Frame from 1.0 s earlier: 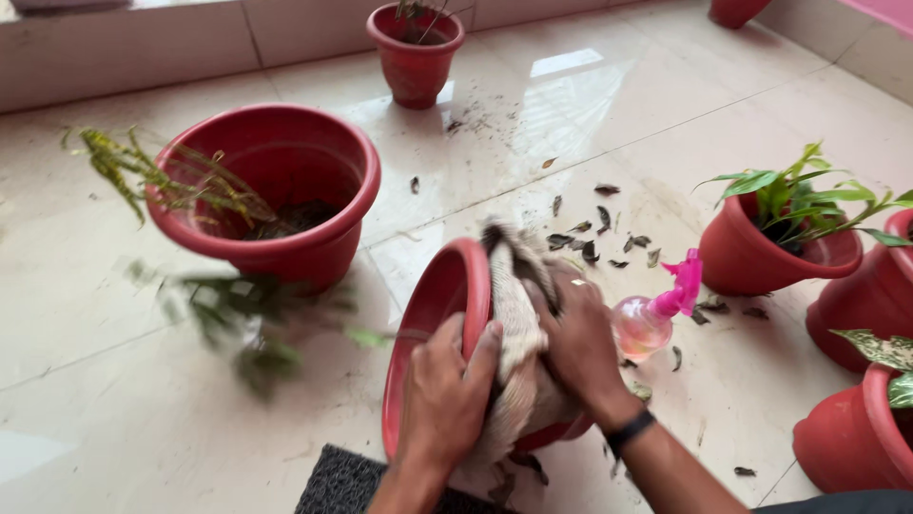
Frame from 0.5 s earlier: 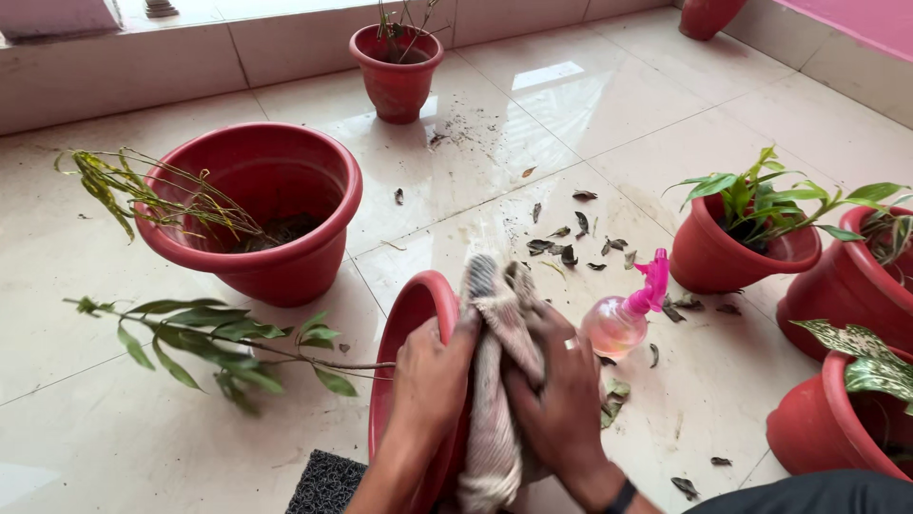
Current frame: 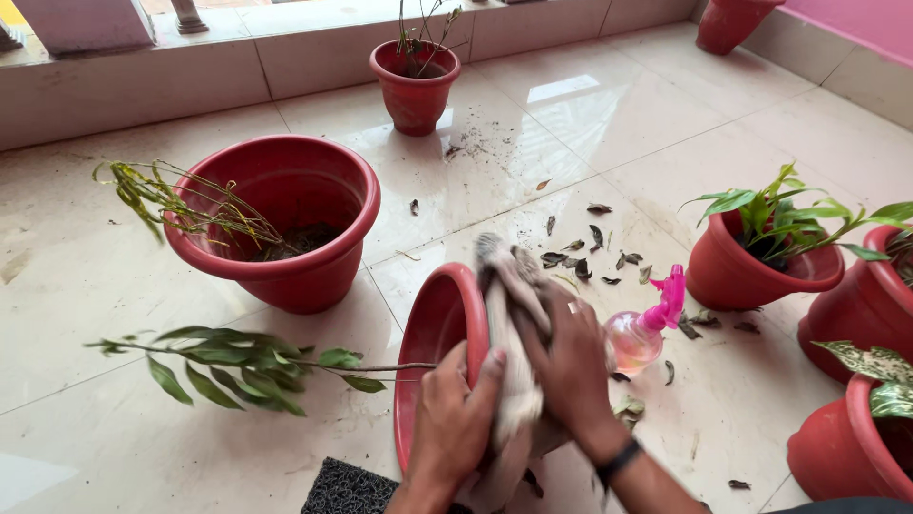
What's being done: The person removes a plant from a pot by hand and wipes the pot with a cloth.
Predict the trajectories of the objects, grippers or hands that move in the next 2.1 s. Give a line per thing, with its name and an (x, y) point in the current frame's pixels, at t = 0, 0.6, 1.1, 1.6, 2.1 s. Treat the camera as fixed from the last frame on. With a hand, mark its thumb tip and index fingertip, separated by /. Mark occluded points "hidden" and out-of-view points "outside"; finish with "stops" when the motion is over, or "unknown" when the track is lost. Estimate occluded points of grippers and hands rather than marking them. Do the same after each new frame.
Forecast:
red plastic pot with leafy plant: (471, 383) (466, 394) (470, 403) (479, 381) (474, 337)
dirty beige cloth: (514, 357) (516, 374) (522, 381) (516, 362) (517, 321)
left hand: (498, 349)/(495, 345) (518, 379)/(503, 375) (494, 324)/(484, 341) (496, 326)/(492, 359) (481, 323)/(474, 335)
right hand: (514, 325)/(529, 303) (519, 315)/(538, 291) (531, 377)/(556, 337) (507, 290)/(508, 283) (513, 368)/(533, 305)

